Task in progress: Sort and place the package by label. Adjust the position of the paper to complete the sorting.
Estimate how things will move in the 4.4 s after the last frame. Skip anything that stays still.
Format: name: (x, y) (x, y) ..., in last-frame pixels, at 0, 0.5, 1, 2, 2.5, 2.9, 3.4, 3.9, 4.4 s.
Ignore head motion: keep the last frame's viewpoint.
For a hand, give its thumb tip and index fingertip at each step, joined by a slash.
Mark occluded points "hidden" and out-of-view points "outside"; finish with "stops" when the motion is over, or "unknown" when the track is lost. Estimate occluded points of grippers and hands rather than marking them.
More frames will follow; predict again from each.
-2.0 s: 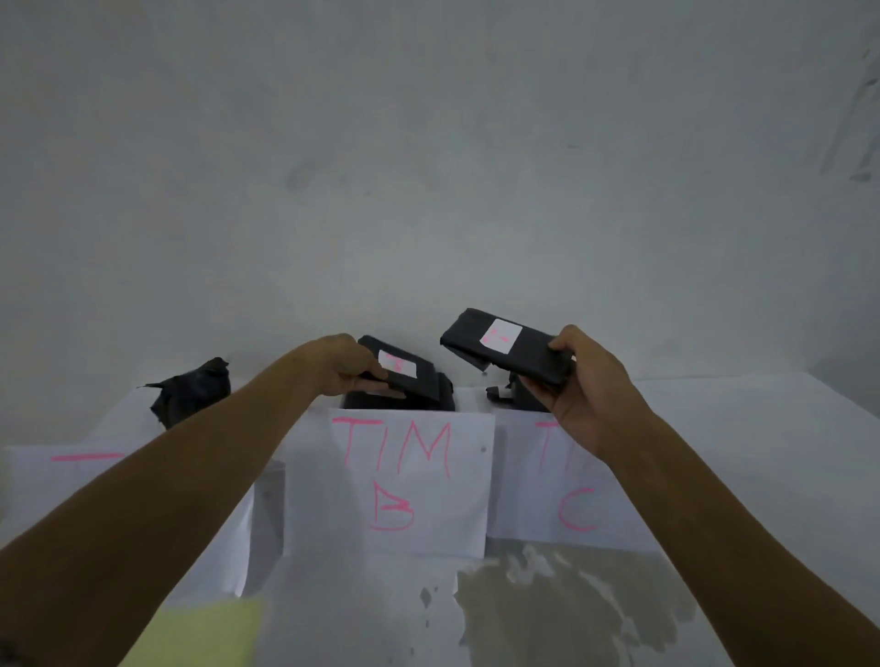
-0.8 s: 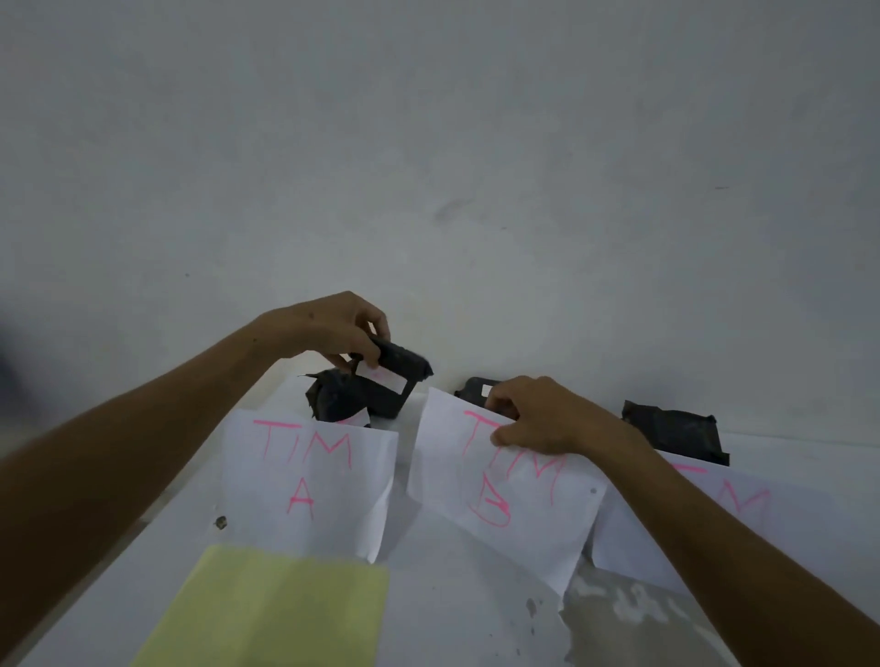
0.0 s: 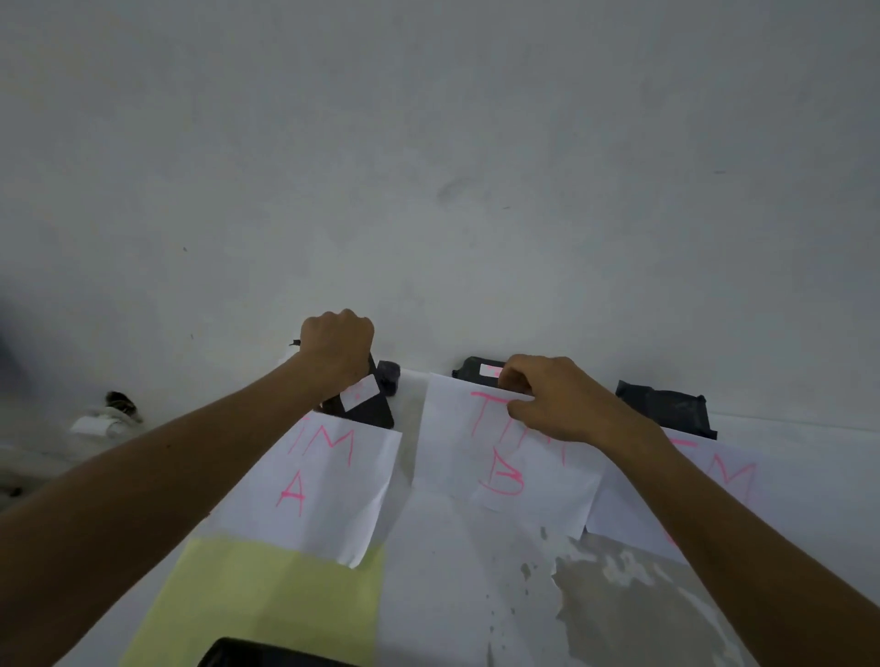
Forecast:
large black wrapped box: (275, 656) (275, 656) outside (866, 392) (816, 460) (840, 466) stops
paper sign TIM B: (509, 458) (509, 467) (508, 467) (508, 467) (508, 467) (506, 466) (491, 498) (474, 608) (478, 599)
paper sign TIM C: (694, 502) (694, 502) (694, 502) (694, 502) (684, 499) (674, 488) (693, 518) (745, 602) (748, 583)
left hand: (351, 354)/(346, 353) (421, 399)/(418, 408) (395, 505)/(390, 514) (692, 644)/(678, 580) (670, 450)/(659, 398) (568, 473)/(554, 425) (543, 444)/(532, 453) (544, 515)/(524, 521) (548, 522)/(544, 507)
right hand: (508, 408)/(501, 386) (504, 425)/(505, 394) outside (856, 482)/outside (797, 473)/(873, 459) (773, 410)/(746, 415) (734, 464)/(720, 465) (775, 536)/(787, 564) (792, 540)/(787, 546)

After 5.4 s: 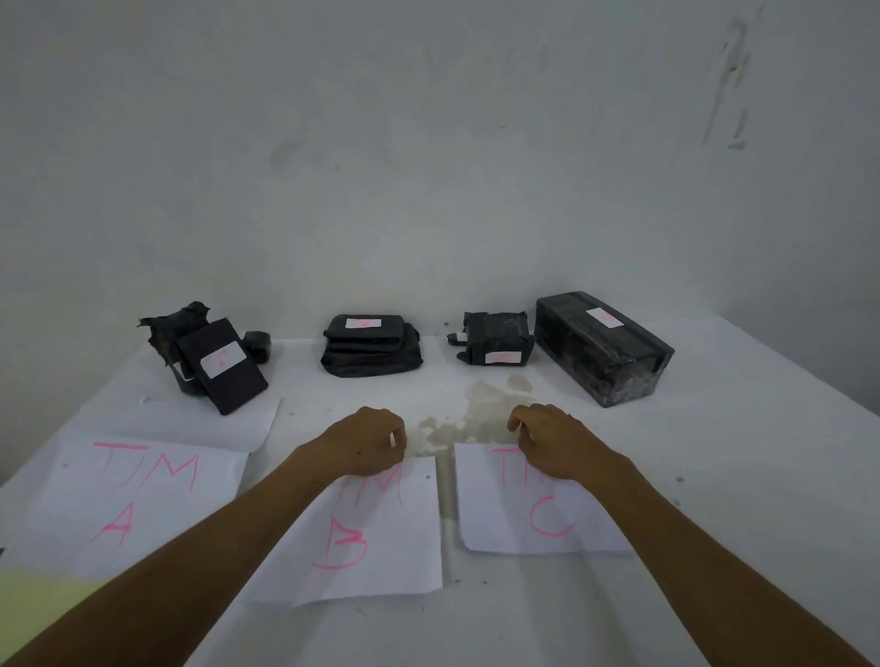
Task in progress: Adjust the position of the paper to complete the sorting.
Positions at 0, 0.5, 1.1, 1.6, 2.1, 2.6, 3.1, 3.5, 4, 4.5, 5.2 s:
large black wrapped box: (602, 345) (602, 345) (602, 345) (602, 345) (602, 345) (602, 345) (602, 345) (602, 345) (577, 338) (507, 329) (495, 322)
chunky black parcel labelled C: (496, 338) (496, 338) (508, 350) (509, 351) (505, 346) (503, 349) (495, 353) (505, 363) (477, 354) (450, 346) (465, 352)
small thin black packet: (457, 340) (457, 340) (457, 340) (474, 339) (459, 322) (470, 330) (473, 308) (490, 322) (476, 313) (455, 302) (476, 314)
paper sign TIM B: (344, 529) (411, 453) stops
left hand: (398, 448)/(400, 447) (476, 369)/(452, 351) (454, 358)/(467, 360) (456, 349)/(451, 325) (446, 332)/(445, 324) (459, 340)/(462, 348) (461, 321)/(476, 331) (493, 322)/(482, 330) (474, 313)/(466, 314) (449, 300)/(446, 307) (470, 305)/(469, 311)
right hand: (525, 434)/(514, 428) (500, 373)/(542, 343) (503, 345)/(516, 337) (528, 321)/(522, 337) (518, 324)/(523, 332) (495, 337)/(515, 345) (495, 339)/(501, 367) (514, 344)/(534, 376) (571, 364)/(620, 330) (531, 360)/(541, 304) (541, 339)/(536, 305)

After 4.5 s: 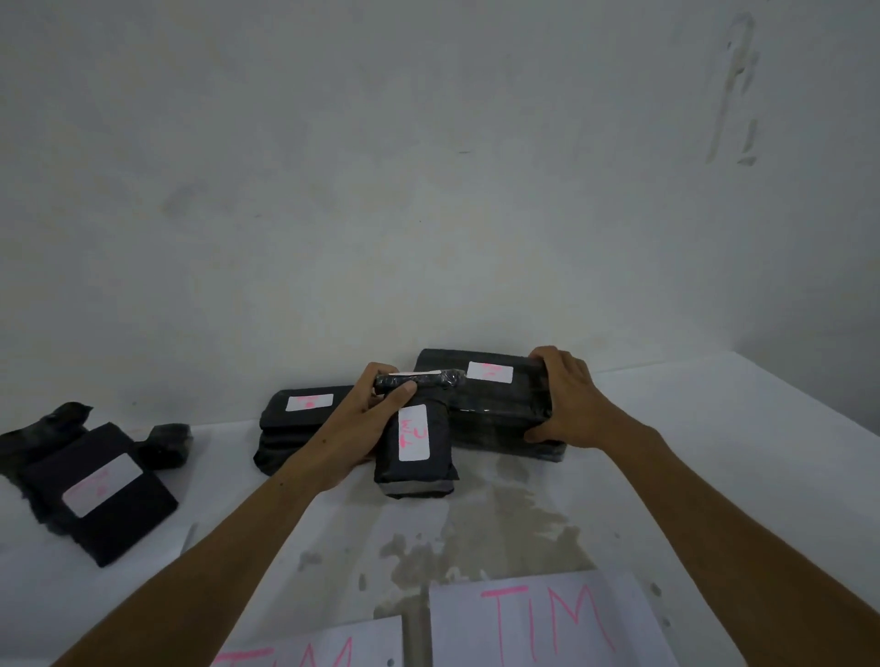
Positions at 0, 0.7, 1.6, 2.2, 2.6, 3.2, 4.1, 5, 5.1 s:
flat black packet labelled B: (308, 406) (308, 406) (308, 406) (308, 406) (308, 406) (308, 406) (313, 406) (321, 461) (323, 461)
large black wrapped box: (491, 399) (475, 385) (482, 384) stops
chunky black parcel labelled C: (415, 444) (435, 451) (475, 474) (484, 437) (496, 438) stops
small thin black packet: (421, 378) (449, 391) (543, 413) (524, 476) (516, 482) stops
left hand: (411, 379)/(408, 387) (440, 385)/(438, 390) (498, 492)/(446, 452) (487, 471)/(459, 441) (472, 477)/(463, 459) (432, 489)/(440, 480) (284, 409)/(272, 430) (275, 484)/(266, 445) (271, 483)/(268, 445)
right hand: (524, 442)/(531, 366) (533, 406)/(524, 364) (555, 435)/(553, 418) (541, 496)/(531, 468) (518, 495)/(538, 472) (520, 478)/(553, 448) (342, 425)/(366, 419) (363, 453)/(376, 444) (354, 459)/(383, 429)

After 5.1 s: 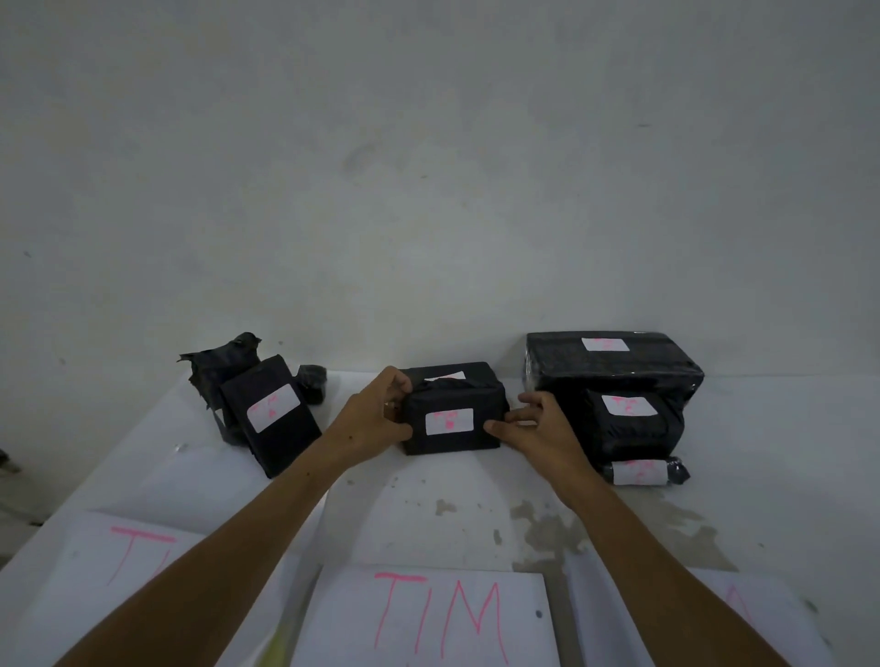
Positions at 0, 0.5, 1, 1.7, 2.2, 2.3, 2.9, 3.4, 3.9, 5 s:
wide black parcel labelled B: (448, 375) (443, 377) (451, 375) (453, 347) stops
left hand: (405, 433)/(407, 397) (412, 375)/(394, 394) (415, 391)/(404, 395) (412, 368)/(392, 375) (415, 380)/(411, 397) (416, 383)/(412, 397) (403, 393)/(406, 397) (428, 373)/(416, 387) (417, 371)/(416, 377) (198, 364)/(163, 360)
right hand: (486, 423)/(510, 400) (482, 421)/(494, 410) (483, 421)/(495, 409) (483, 405)/(494, 395) (479, 423)/(498, 423) (479, 424)/(499, 430) (482, 425)/(490, 423) (481, 421)/(496, 418) (479, 414)/(493, 414) (341, 432)/(359, 409)

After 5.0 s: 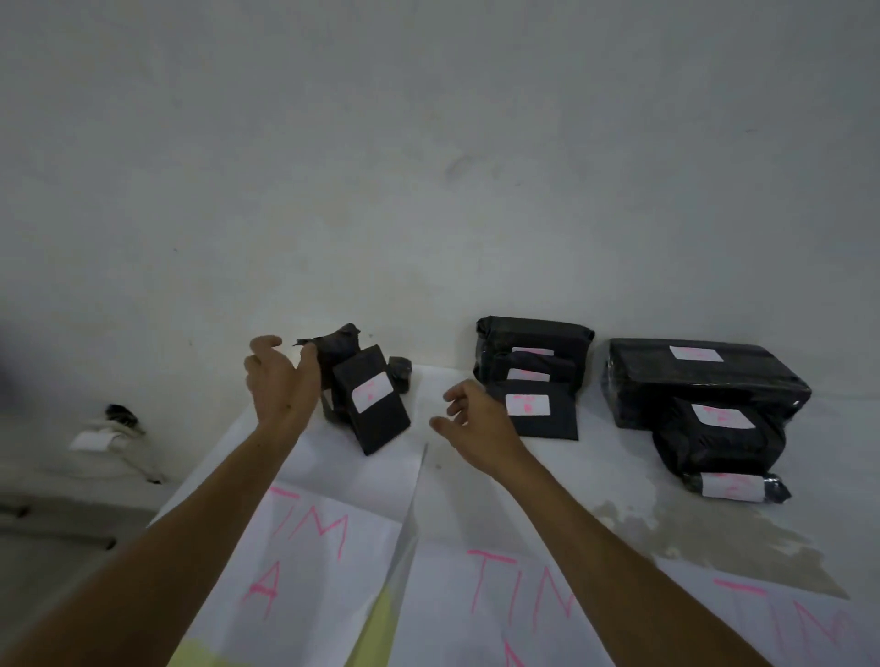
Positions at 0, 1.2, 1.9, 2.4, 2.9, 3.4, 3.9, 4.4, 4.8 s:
flat black packet labelled A: (371, 399) (428, 380) (433, 401) (433, 361) (441, 382) (437, 386) (434, 389) (423, 384) (444, 392)
tall crumpled black parcel: (333, 363) (376, 378) (372, 394) (365, 367) (387, 358) (407, 351) (411, 338) stops
small black wrapped block: (397, 373) (397, 373) (397, 373) (397, 373) (397, 373) (390, 374) (381, 375) (353, 390) (378, 415)
left hand: (311, 348)/(282, 343) (390, 402)/(374, 372) (389, 427)/(371, 376) (388, 374)/(382, 367) (401, 374)/(406, 372) (409, 376)/(416, 370) (374, 391)/(371, 339) (329, 408)/(350, 379) (384, 389)/(395, 383)
right hand: (429, 418)/(445, 399) (436, 401)/(428, 383) (432, 410)/(426, 391) (438, 377)/(434, 358) (439, 383)/(440, 365) (432, 380)/(436, 362) (428, 381)/(440, 365) (418, 372)/(428, 355) (437, 383)/(441, 365)

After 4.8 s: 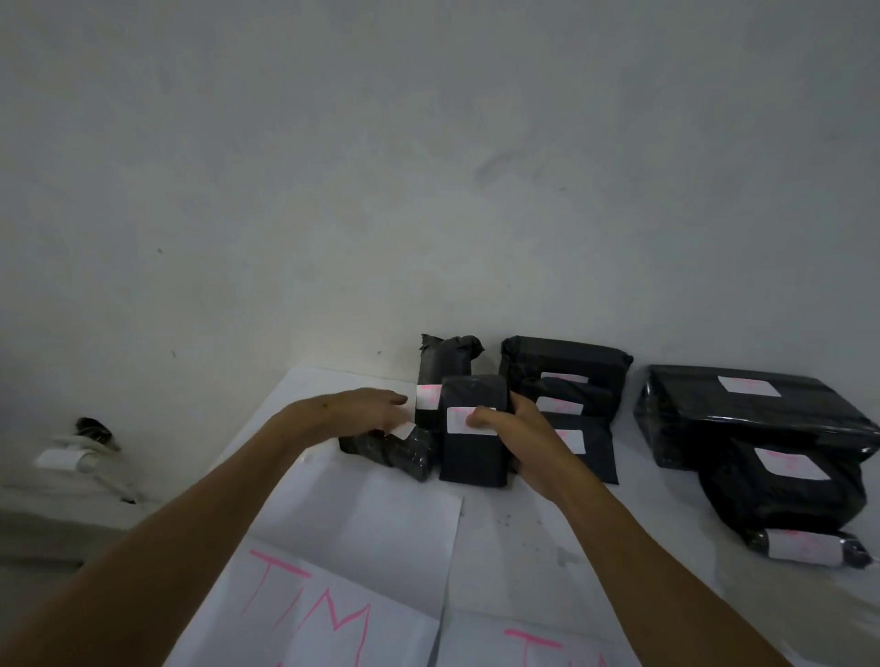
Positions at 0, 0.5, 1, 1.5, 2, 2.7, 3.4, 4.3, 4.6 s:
flat black packet labelled A: (474, 429) (474, 432) (473, 427) (484, 417) (457, 411) (388, 441) (377, 457) (363, 517) (363, 517)
tall crumpled black parcel: (444, 374) (421, 371) (403, 365) stops
small black wrapped block: (392, 448) (394, 446) (394, 446) (396, 413) (387, 420) stops
paper sign TIM A: (311, 622) (311, 622) (311, 622) (311, 622) (311, 622) (311, 622) (311, 622) (311, 622) outside
left hand: (401, 420)/(410, 410) (442, 367)/(416, 342) (412, 358)/(369, 340) (374, 429)/(381, 389) (369, 471)/(341, 427) (346, 509)/(337, 480) (342, 536)/(286, 478) (203, 656)/(252, 560) (176, 553)/(206, 524)
right hand: (463, 415)/(467, 393) (465, 417)/(470, 394) (468, 406)/(475, 393) (495, 392)/(494, 383) (476, 399)/(470, 381) (405, 423)/(409, 411) (377, 482)/(426, 483) outside/(450, 664) outside/(433, 649)

